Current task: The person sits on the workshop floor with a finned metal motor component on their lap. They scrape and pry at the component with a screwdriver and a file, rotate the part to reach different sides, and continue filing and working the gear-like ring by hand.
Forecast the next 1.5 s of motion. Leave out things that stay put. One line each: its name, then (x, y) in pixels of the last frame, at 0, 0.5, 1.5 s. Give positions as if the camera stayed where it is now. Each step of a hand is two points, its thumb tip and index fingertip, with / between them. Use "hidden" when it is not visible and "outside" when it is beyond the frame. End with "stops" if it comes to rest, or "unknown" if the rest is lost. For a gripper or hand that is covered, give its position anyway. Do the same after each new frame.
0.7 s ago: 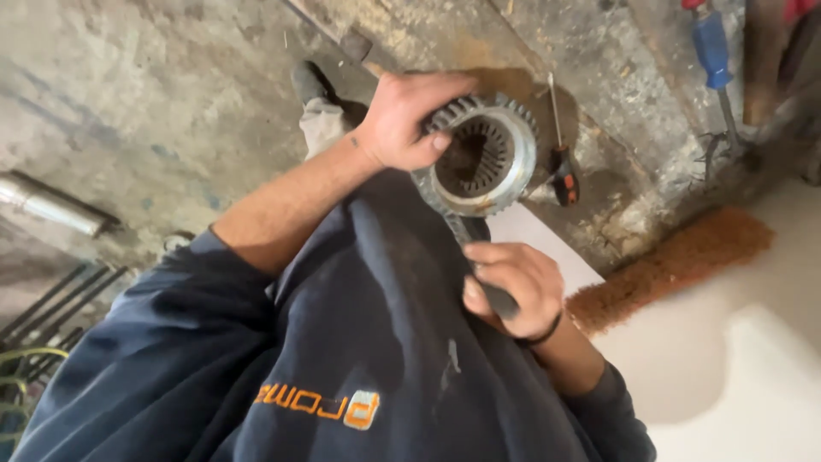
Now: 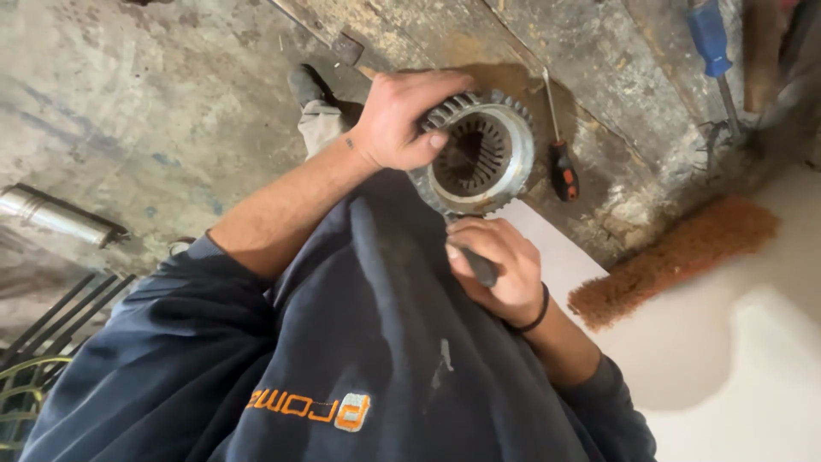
metal file with dark handle: (464, 252) (552, 284) (481, 245)
left hand: (449, 136)/(467, 79) (448, 140)/(464, 86) (470, 141)/(483, 85)
right hand: (447, 246)/(452, 234) (594, 375)/(596, 339) (457, 240)/(471, 226)

